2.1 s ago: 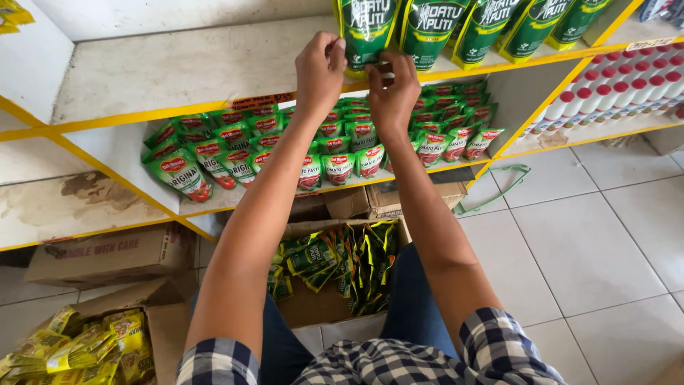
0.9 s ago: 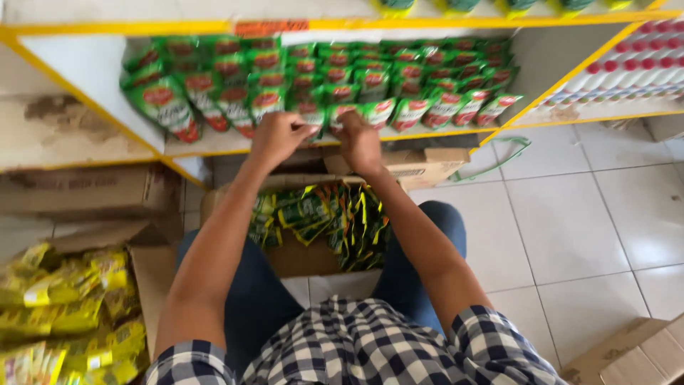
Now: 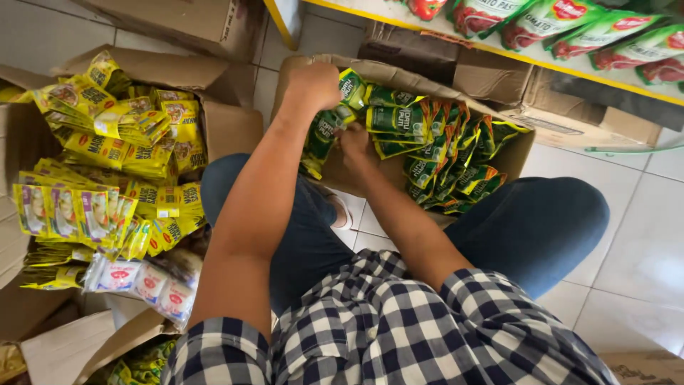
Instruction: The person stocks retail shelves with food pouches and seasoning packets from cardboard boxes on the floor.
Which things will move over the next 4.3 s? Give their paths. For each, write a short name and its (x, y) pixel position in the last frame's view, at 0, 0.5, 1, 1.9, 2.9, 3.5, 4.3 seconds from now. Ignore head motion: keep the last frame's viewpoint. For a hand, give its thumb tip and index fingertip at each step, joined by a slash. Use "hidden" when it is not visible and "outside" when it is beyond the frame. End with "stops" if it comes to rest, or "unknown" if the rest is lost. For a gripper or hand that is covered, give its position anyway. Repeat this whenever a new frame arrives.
green Datu Puti pouch: (335, 118) (396, 101) outside outside hidden hidden hidden
green Datu Puti pouch: hidden hidden hidden hidden hidden (336, 139) (350, 111)
left hand: (339, 97)/(330, 87) (364, 110)/(361, 88) outside outside outside (342, 128)/(335, 122) (370, 82)/(350, 119)
right hand: (335, 129)/(342, 129) (421, 77)/(416, 87) (573, 40)/(593, 6) outside outside (324, 174)/(331, 163) (368, 105)/(375, 105)

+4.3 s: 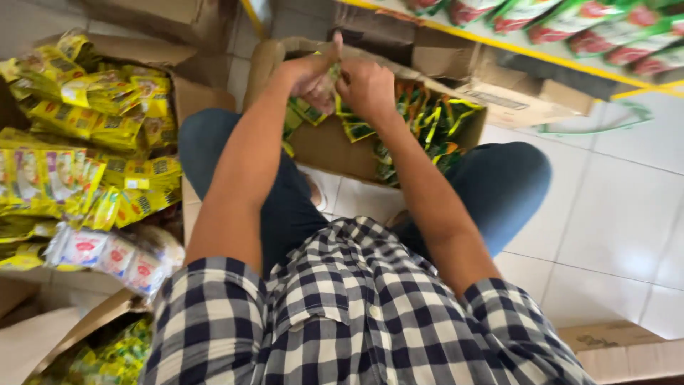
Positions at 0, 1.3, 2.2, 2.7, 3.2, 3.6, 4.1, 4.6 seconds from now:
green Datu Puti pouch: (324, 86) outside outside outside stops
green Datu Puti pouch: hidden hidden hidden hidden (317, 109) (319, 113) (332, 124) (440, 63)
left hand: (342, 58)/(326, 97) outside outside outside (329, 93)/(315, 93) (320, 110)/(317, 100) (304, 110)/(304, 100) (402, 74)/(404, 66)
right hand: (341, 79)/(347, 79) outside outside outside (316, 153)/(316, 142) (289, 164)/(285, 154) (344, 117)/(342, 118) (489, 30)/(479, 38)

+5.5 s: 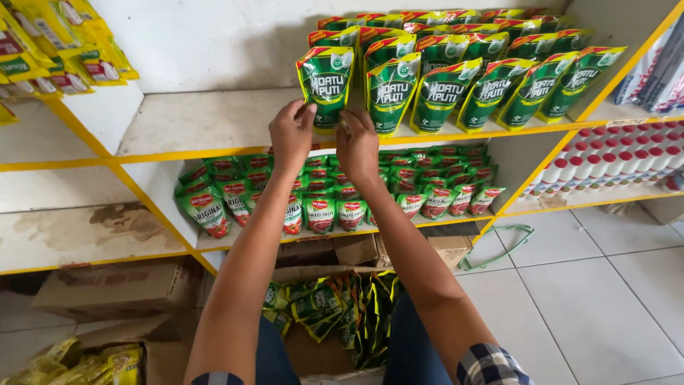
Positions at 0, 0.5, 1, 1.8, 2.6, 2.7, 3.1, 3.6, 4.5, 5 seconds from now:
green Datu Puti pouch: (391, 96) (391, 96) (391, 96) (391, 96) (391, 96) (391, 96) (391, 96) (391, 96) (391, 96) (395, 76)
green Datu Puti pouch: hidden hidden hidden (325, 293) (318, 301) (323, 290) (340, 226) (345, 96) (346, 82) (345, 79)
left hand: (311, 103)/(305, 99) (319, 101)/(315, 100) (311, 110)/(310, 111) (326, 293)/(316, 285) (312, 293)/(325, 278) (314, 284)/(326, 272) (330, 229)/(333, 223) (333, 101)/(329, 101) (341, 120)/(324, 74) (351, 126)/(322, 74)
right hand: (343, 124)/(345, 109) (339, 146)/(340, 117) (340, 162)/(337, 139) (351, 321)/(355, 315) (328, 279)/(325, 280) (329, 269)/(323, 268) (366, 207)/(360, 188) (359, 120)/(361, 110) (356, 123)/(361, 106) (378, 119)/(384, 102)

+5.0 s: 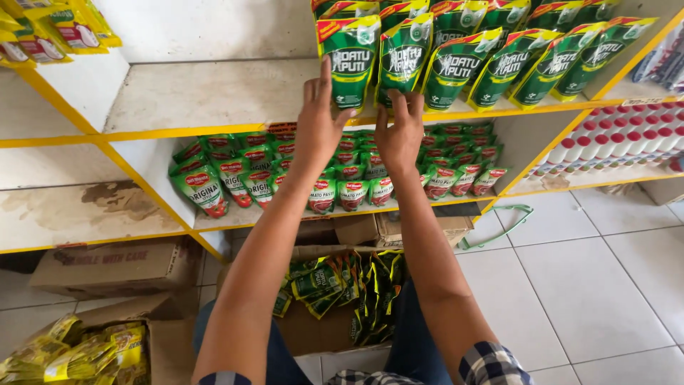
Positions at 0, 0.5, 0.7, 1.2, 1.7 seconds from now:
green Datu Puti pouch: (403, 60) (399, 75) (382, 111) hidden hidden
green Datu Puti pouch: (348, 62) (351, 80) (345, 116) hidden hidden
green Datu Puti pouch: hidden hidden hidden (326, 267) (341, 281)
left hand: (354, 114)/(323, 56) (350, 122)/(324, 69) (342, 146)/(328, 123) (320, 281)/(310, 271) (324, 294)/(323, 281)
right hand: (382, 108)/(390, 89) (380, 120)/(385, 105) (359, 153)/(361, 149) (345, 285)/(358, 279) (341, 272)/(341, 270)

